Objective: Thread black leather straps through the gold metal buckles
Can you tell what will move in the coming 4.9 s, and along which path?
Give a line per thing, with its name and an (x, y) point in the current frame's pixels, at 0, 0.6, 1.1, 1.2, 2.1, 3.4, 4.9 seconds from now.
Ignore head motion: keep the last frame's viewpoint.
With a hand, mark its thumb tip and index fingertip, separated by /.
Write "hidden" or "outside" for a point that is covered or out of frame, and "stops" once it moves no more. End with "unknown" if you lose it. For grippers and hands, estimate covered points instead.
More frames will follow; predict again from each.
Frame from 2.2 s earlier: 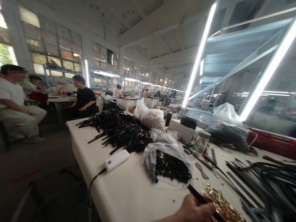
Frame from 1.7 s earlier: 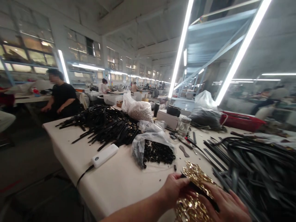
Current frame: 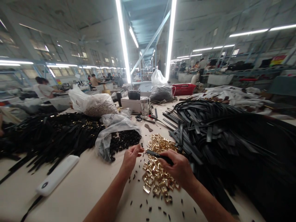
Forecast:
black leather strap: (160, 157) (158, 157) (159, 161) (160, 163) (160, 159) (159, 161) (157, 161)
left hand: (141, 145)/(143, 150) (146, 150)/(144, 151) (153, 157)/(151, 157) (152, 156)/(151, 156) (126, 150)/(127, 148) (125, 152)/(128, 150) (156, 162)/(155, 159)
right hand: (161, 158)/(160, 157) (159, 160)/(158, 154) (157, 162)/(157, 161) (158, 162)/(159, 163) (163, 159)/(164, 162) (161, 161)/(162, 163) (159, 161)/(160, 164)

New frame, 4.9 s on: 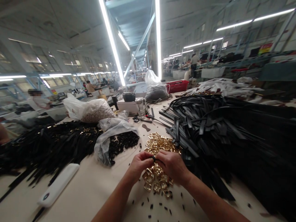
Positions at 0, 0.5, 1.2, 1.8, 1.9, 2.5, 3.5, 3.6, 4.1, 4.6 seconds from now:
black leather strap: (155, 159) (158, 162) (158, 161) (157, 153) (158, 153) (157, 154) (153, 154) (153, 153) (153, 154) (155, 158)
left hand: (153, 160)/(152, 157) (155, 162)/(153, 161) (154, 159)/(150, 161) (140, 153)/(140, 155) (143, 158)/(143, 159) (145, 169)/(145, 166) (146, 155)/(144, 155) (145, 154)/(143, 154) (150, 155)/(148, 153) (154, 160)/(154, 158)
right hand: (156, 159)/(158, 162) (154, 164)/(152, 156) (157, 161)/(161, 164) (161, 154)/(163, 157) (161, 154)/(163, 157) (161, 155)/(163, 158) (157, 155)/(159, 162) (157, 155)/(158, 162) (152, 159)/(151, 159) (156, 160)/(156, 163)

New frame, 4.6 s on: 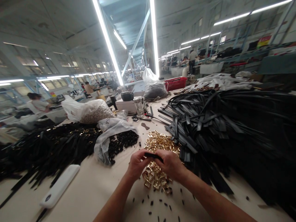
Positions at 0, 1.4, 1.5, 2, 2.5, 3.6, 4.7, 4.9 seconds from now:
black leather strap: (154, 156) (151, 153) (150, 154) (152, 157) (146, 152) (150, 155) (150, 153) (153, 157)
left hand: (153, 158)/(153, 156) (151, 155)/(149, 152) (153, 157)/(152, 153) (148, 153)/(146, 150) (152, 154)/(151, 152) (150, 156)/(151, 153) (144, 150)/(150, 153) (155, 164)/(155, 153)

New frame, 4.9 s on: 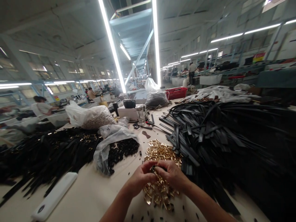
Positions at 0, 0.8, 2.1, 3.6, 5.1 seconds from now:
black leather strap: (154, 168) (155, 170) (156, 149) (152, 154) (150, 155)
left hand: (156, 176)/(156, 164) (152, 171)/(151, 171) (157, 169)/(159, 168) (148, 159)/(149, 160) (149, 162)/(149, 162)
right hand: (156, 169)/(158, 176) (156, 169)/(159, 174) (156, 163)/(152, 161) (154, 165)/(155, 170) (155, 167)/(158, 173)

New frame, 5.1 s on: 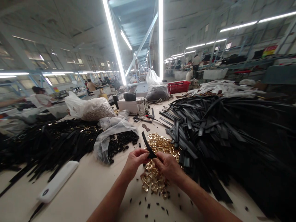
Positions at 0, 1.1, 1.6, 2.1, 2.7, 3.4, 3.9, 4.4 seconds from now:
black leather strap: (149, 147) (149, 146) (146, 149) (145, 149) (143, 152) (141, 152) (142, 149) (143, 149)
left hand: (148, 154)/(148, 154) (154, 161)/(154, 157) (145, 149)/(146, 151) (151, 154)/(150, 153) (149, 155)/(151, 152) stops
right hand: (154, 159)/(156, 164) (153, 162)/(149, 162) (153, 157)/(154, 163) (154, 156)/(156, 163) (154, 157)/(157, 165) (155, 157)/(155, 162) stops

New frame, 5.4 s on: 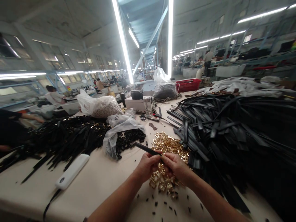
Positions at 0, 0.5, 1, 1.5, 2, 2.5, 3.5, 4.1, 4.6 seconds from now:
black leather strap: (149, 150) (150, 151) (113, 129) hidden hidden hidden hidden hidden hidden
black leather strap: hidden hidden hidden (192, 146) (190, 143) (160, 148) (166, 152) (161, 172) (173, 148)
left hand: (160, 156)/(161, 153) (160, 156)/(162, 153) (121, 127)/(122, 128) (105, 133)/(103, 132) (154, 149)/(156, 148) (144, 142)/(149, 145) (157, 153)/(161, 149) (148, 145)/(150, 148) (158, 154)/(157, 156)

